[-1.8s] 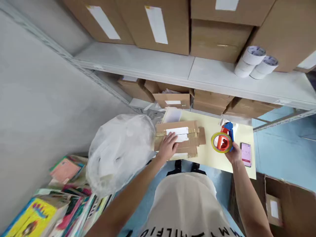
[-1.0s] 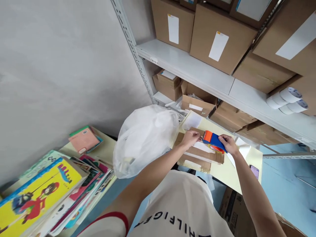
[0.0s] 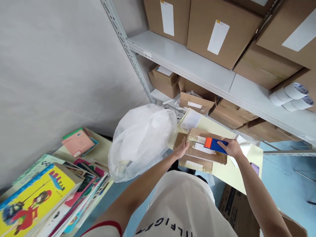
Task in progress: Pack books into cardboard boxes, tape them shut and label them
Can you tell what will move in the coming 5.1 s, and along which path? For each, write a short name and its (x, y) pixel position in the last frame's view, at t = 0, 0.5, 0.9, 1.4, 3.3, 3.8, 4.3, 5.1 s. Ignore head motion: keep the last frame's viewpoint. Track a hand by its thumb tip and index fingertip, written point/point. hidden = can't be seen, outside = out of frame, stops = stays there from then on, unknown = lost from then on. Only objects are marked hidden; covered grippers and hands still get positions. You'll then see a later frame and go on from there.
small cardboard box with white labels: (203, 150) (208, 148) (212, 145) (210, 143) (205, 148) (206, 147) (209, 148) (214, 146)
blue and orange tape dispenser: (215, 145) (225, 144) (238, 149) (240, 150) (238, 170) stops
right hand: (218, 140)/(220, 144) (225, 141)/(229, 145) (238, 146)/(239, 151) (240, 149)/(241, 154) (228, 144)/(222, 143) (227, 171)/(224, 160) (232, 160)/(244, 157) (218, 160)/(231, 157)

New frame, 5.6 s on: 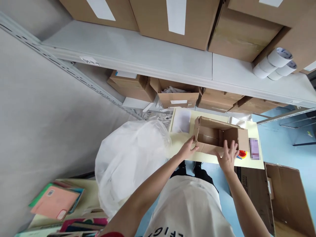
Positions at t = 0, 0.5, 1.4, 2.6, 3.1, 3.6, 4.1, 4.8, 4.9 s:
small cardboard box with white labels: (217, 137) (218, 136) (219, 140) (219, 139) (221, 137) (217, 135) (219, 130) (218, 133) (218, 134)
white wrapped book: (182, 121) (181, 120) (215, 122) (257, 140) (257, 140) (257, 140) (257, 140) hidden hidden
left hand: (199, 148)/(196, 135) (181, 128)/(174, 123) (184, 126)/(187, 119) (192, 139)/(187, 136) (209, 151)/(204, 137) (193, 156)/(198, 138) (196, 133)/(193, 127) (200, 130)/(194, 121) (200, 130)/(197, 123)
right hand: (216, 150)/(225, 140) (196, 148)/(192, 140) (227, 150)/(242, 140) (236, 144)/(236, 137) (232, 123)/(230, 118) (236, 154)/(230, 145) (233, 138)/(234, 127) (231, 134)/(229, 128) (230, 133)/(228, 128)

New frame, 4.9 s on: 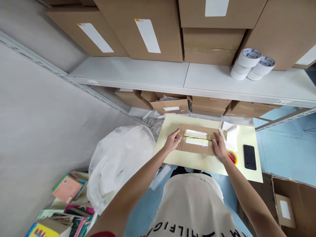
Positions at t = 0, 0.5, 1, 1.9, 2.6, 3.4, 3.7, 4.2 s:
blue and orange tape dispenser: (232, 158) (232, 158) (232, 158) (228, 153) (207, 135) (211, 139) (213, 140) (219, 140)
left hand: (181, 136)/(180, 129) (203, 149)/(199, 133) (202, 149)/(198, 133) (202, 152)/(198, 135) (196, 125)/(201, 129) (179, 134)/(179, 133) unknown
right hand: (213, 139)/(214, 133) (216, 141)/(215, 135) (239, 149)/(239, 150) (225, 158)/(227, 157) (213, 127)/(220, 134) (212, 132)/(225, 139) (213, 133)/(225, 140) (220, 133)/(232, 139)

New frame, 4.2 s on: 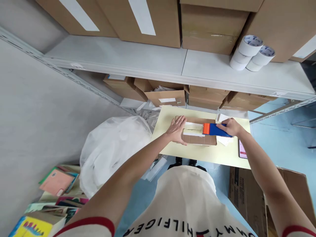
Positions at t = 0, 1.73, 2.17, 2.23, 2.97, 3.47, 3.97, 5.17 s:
small cardboard box with white labels: (196, 131) (186, 129) (186, 130) (186, 131) (181, 143) (181, 134) (182, 130) (204, 131)
blue and orange tape dispenser: (216, 130) (219, 137) (223, 145) (223, 145) (222, 148) (222, 148) (222, 148) (227, 152)
left hand: (186, 145)/(187, 119) (212, 148)/(210, 132) (172, 132)/(162, 121) unknown
right hand: (217, 124)/(229, 129) (220, 137)/(222, 139) (220, 152)/(221, 144) (216, 150)/(221, 141) (202, 137)/(203, 136) (198, 135)/(198, 131) (199, 134)/(204, 130) (229, 159)/(223, 157)

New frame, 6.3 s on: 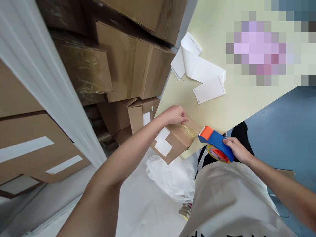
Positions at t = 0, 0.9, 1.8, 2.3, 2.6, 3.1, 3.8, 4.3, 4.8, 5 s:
small cardboard box with white labels: (174, 137) (172, 138) (166, 147) (170, 144) (171, 143) (156, 144) (160, 139) (163, 137) (164, 134) (164, 133)
blue and orange tape dispenser: (216, 144) (207, 149) (188, 107) (234, 146) (222, 148) (191, 105) (214, 140) (182, 101) (218, 131) (218, 143)
left hand: (187, 121)/(181, 125) (182, 152)/(189, 139) (163, 119)/(157, 105) (164, 118)/(156, 104) (158, 119)/(147, 108) (169, 126)/(151, 113) (167, 121)/(148, 111) (164, 125)/(142, 113) (164, 121)/(142, 110) (162, 120)/(140, 110)
right hand: (219, 140)/(224, 148) (209, 144)/(211, 152) (179, 117)/(177, 98) (235, 161)/(222, 136) (222, 160)/(218, 137) (190, 114)/(177, 98) (215, 150)/(205, 128) (177, 113)/(168, 101) (217, 143)/(202, 123) (221, 156)/(208, 134)

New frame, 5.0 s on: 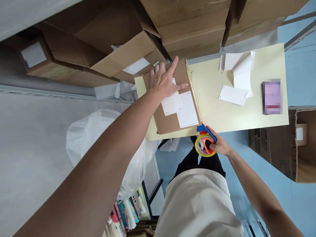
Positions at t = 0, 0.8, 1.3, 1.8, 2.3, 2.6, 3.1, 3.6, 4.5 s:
small cardboard box with white labels: (173, 97) (167, 93) (167, 92) (162, 95) (162, 95) (162, 95) (162, 95) (162, 95) (177, 114)
blue and orange tape dispenser: (206, 140) (210, 96) (197, 135) (224, 124) (236, 90) hidden outside hidden hidden
left hand: (185, 85)/(175, 57) (186, 94)/(175, 67) (188, 93)/(176, 67) (186, 124)/(173, 101) unknown
right hand: (211, 149)/(207, 128) (214, 102)/(208, 85) (201, 138)/(195, 125) (233, 144)/(239, 114) (225, 137)/(234, 110) unknown

